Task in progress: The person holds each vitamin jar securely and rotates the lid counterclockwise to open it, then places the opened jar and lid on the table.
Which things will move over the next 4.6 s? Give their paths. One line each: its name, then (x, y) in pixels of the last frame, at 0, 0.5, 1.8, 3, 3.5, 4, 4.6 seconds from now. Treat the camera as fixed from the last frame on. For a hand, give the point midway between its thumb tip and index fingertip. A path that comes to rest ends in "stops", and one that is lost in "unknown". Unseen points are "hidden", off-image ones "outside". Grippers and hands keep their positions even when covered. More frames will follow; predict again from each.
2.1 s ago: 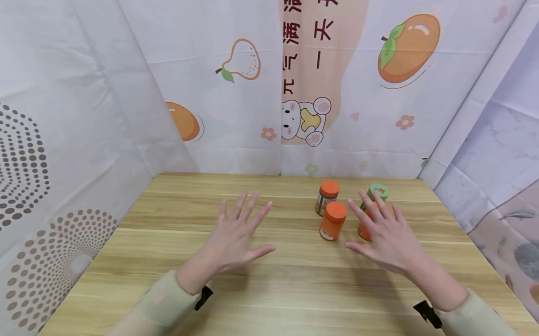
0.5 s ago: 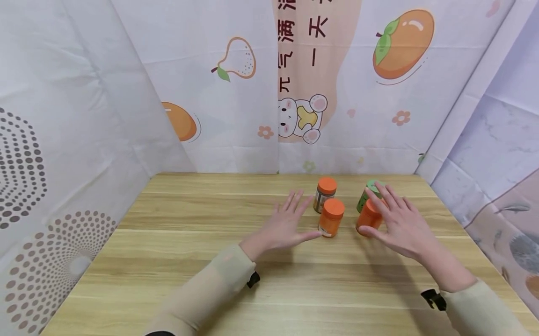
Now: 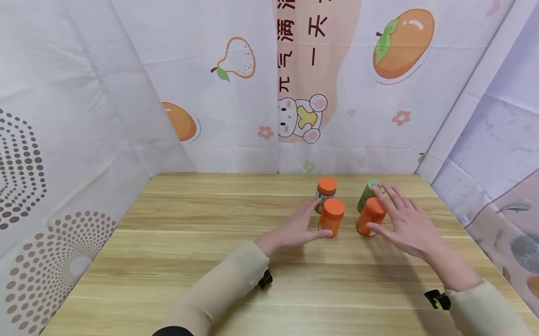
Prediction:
orange vitamin jar: (330, 222) (331, 222) (331, 221) (296, 212) (290, 212) (290, 214) (289, 216)
orange jar lid: (334, 207) (334, 207) (338, 208) (311, 202) (307, 204) (307, 206) (307, 209)
left hand: (326, 216) (331, 214) (334, 220) (300, 215) (295, 215) (294, 217) (292, 225)
right hand: (371, 207) (376, 202) (372, 195) (342, 191) (327, 195) (313, 200) (305, 205)

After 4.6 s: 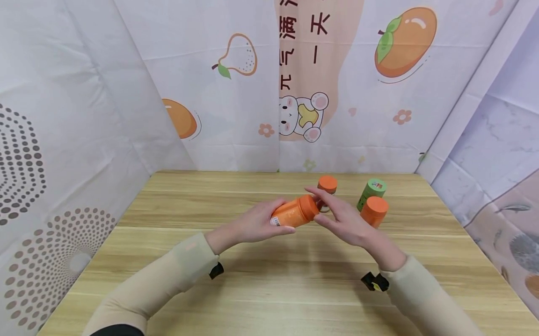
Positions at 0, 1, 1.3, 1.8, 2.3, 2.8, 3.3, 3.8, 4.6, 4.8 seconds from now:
right hand: (306, 203) (303, 209) (303, 211) (305, 214) (305, 218) (305, 218) (305, 205) (304, 212) stops

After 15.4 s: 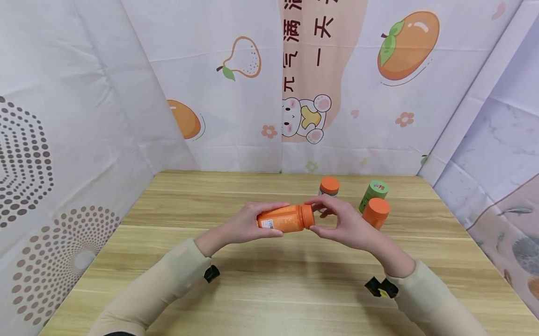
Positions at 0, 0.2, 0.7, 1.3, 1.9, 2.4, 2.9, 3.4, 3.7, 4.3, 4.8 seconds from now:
orange vitamin jar: (281, 219) (280, 219) (280, 219) (280, 218) (280, 219) (277, 217) (271, 214) (261, 210) (253, 209) (235, 206) (224, 204)
orange jar lid: (308, 217) (307, 216) (306, 217) (307, 215) (307, 214) (312, 211) (315, 209) (314, 206) (311, 201) (299, 191) (286, 192)
left hand: (285, 222) (285, 222) (284, 222) (284, 221) (284, 221) (279, 220) (272, 217) (261, 214) (253, 212) (234, 210) (222, 207)
right hand: (306, 219) (307, 220) (306, 222) (303, 213) (304, 217) (309, 215) (313, 212) (312, 208) (308, 203) (296, 194) (282, 196)

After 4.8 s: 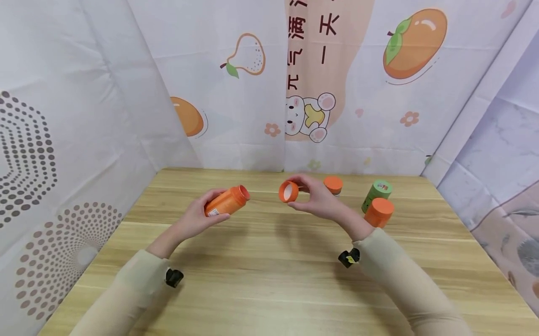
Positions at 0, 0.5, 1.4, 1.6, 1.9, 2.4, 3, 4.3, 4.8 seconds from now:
orange vitamin jar: (227, 203) (220, 200) (208, 198) (209, 200) (210, 201) (211, 205) (212, 209) stops
orange jar lid: (289, 191) (275, 192) (256, 201) (254, 205) (250, 208) (249, 212) (249, 215) stops
left hand: (225, 205) (218, 202) (205, 200) (206, 200) (207, 203) (208, 206) (210, 210) stops
right hand: (285, 195) (271, 195) (253, 203) (250, 206) (247, 210) (245, 213) (244, 216) (247, 221) (247, 220)

